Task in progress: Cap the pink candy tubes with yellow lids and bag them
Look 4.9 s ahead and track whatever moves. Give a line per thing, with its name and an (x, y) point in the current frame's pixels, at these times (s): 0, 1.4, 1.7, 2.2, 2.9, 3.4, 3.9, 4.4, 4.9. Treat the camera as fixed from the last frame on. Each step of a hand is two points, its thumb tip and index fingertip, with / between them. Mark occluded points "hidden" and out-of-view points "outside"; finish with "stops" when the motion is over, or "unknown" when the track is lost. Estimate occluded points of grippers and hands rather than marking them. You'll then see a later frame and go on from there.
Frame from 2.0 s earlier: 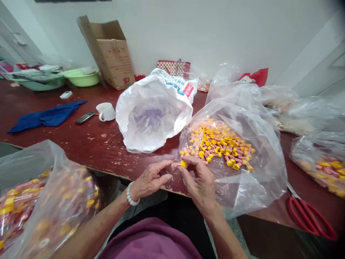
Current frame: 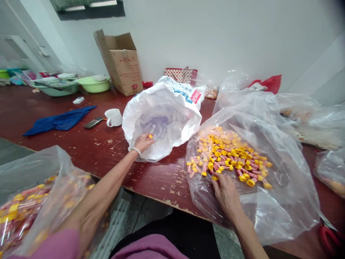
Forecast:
pink candy tube with yellow lid: (150, 136) (173, 186) (162, 187) (30, 191) hidden hidden hidden hidden hidden
pink candy tube with yellow lid: (215, 178) (187, 191) (177, 188) (50, 180) hidden hidden hidden hidden hidden
pink candy tube with yellow lid: hidden hidden hidden hidden hidden hidden (216, 173) (222, 177) (219, 180)
left hand: (154, 141)/(155, 138) (187, 189)/(188, 193) (175, 188)/(178, 190) (62, 186)/(64, 174) (123, 154)/(127, 148) (155, 129)/(155, 129) (167, 170)/(169, 167) (162, 178)/(162, 173) (168, 185)/(172, 182)
right hand: (215, 178)/(214, 174) (176, 205)/(185, 189) (168, 205)/(178, 177) unknown

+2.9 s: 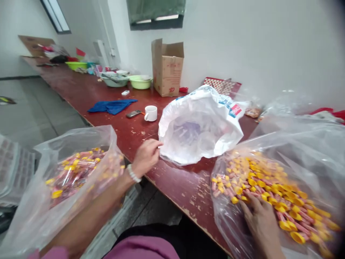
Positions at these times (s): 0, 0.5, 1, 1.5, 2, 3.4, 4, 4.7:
pink candy tube with yellow lid: hidden hidden (247, 203) (255, 211) (251, 212) (202, 204) (179, 138) (181, 136)
left hand: (159, 148)/(164, 144) (187, 133)/(186, 133) (198, 178)/(199, 176) (189, 184)/(187, 178) (196, 194)/(197, 192) (209, 192)/(207, 206) (188, 141)/(184, 145) (188, 143)/(185, 141)
right hand: (241, 199)/(245, 193) (246, 203)/(251, 201) (255, 206)/(250, 198) (268, 216)/(262, 207) (255, 214)/(254, 209) (205, 213)/(205, 199) (258, 213)/(254, 205) (260, 215)/(261, 214)

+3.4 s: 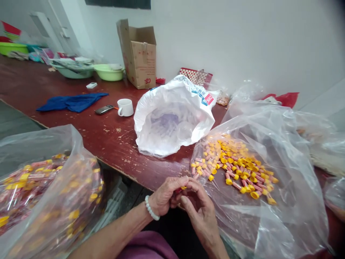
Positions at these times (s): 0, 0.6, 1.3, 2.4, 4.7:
pink candy tube with yellow lid: (181, 190) (156, 130) (159, 129) (164, 171) hidden
pink candy tube with yellow lid: hidden hidden (232, 188) (197, 186) hidden
left hand: (186, 177)/(186, 190) (165, 132)/(162, 137) (166, 134)/(164, 133) (177, 175)/(174, 175) (84, 157)/(86, 150)
right hand: (183, 197)/(183, 185) (228, 185)/(225, 179) (228, 186)/(229, 185) (198, 192)/(202, 184) (215, 180)/(215, 175)

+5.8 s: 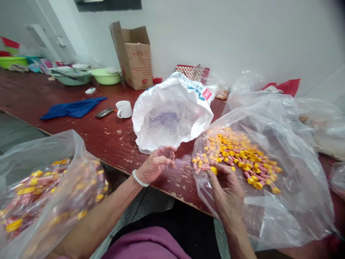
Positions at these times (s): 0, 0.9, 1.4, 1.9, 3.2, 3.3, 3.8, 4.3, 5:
pink candy tube with yellow lid: (210, 169) (184, 176) (187, 181) (179, 181) (183, 186) (182, 188) (180, 187) (160, 184) (43, 170)
pink candy tube with yellow lid: hidden hidden hidden hidden (205, 186) (200, 188) (191, 190) (170, 184) (59, 160)
clear plastic tube: (167, 153) (177, 178) (176, 183) (176, 188) hidden hidden hidden hidden hidden
left hand: (172, 162)/(176, 151) (189, 189)/(189, 183) (188, 192)/(192, 183) (183, 175)/(186, 182) (194, 197)/(197, 185) (194, 200)/(198, 187) (193, 200)/(193, 196) (176, 196)/(175, 191) (69, 167)/(62, 159)
right hand: (209, 173)/(214, 165) (189, 182)/(187, 176) (183, 185)/(185, 167) (204, 190)/(206, 185) (210, 189)/(200, 181) (205, 192)/(196, 180) (179, 213)/(192, 185) (163, 204)/(171, 187) unknown

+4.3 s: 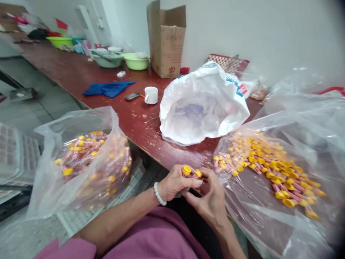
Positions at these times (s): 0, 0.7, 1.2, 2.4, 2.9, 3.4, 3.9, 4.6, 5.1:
pink candy tube with yellow lid: (187, 171) (98, 134) hidden hidden hidden hidden hidden hidden hidden
pink candy tube with yellow lid: (197, 174) (109, 129) hidden hidden hidden hidden hidden hidden hidden
pink candy tube with yellow lid: hidden hidden hidden (236, 161) (221, 154) (213, 171) (205, 187) (218, 172) (211, 170)
pink candy tube with yellow lid: hidden hidden hidden (263, 182) (263, 182) (263, 182) (263, 182) (263, 182) (251, 181)
clear plastic tube: hidden hidden hidden (194, 131) (202, 149) (202, 166) (205, 169) (211, 174) (206, 172)
left hand: (204, 186)/(201, 181) (116, 136)/(110, 128) (110, 133)/(107, 127) (199, 133)/(197, 122) (205, 157)/(209, 146) (196, 169)/(208, 167) (215, 176)/(218, 169) (219, 183)/(218, 177) (214, 178)/(211, 174)

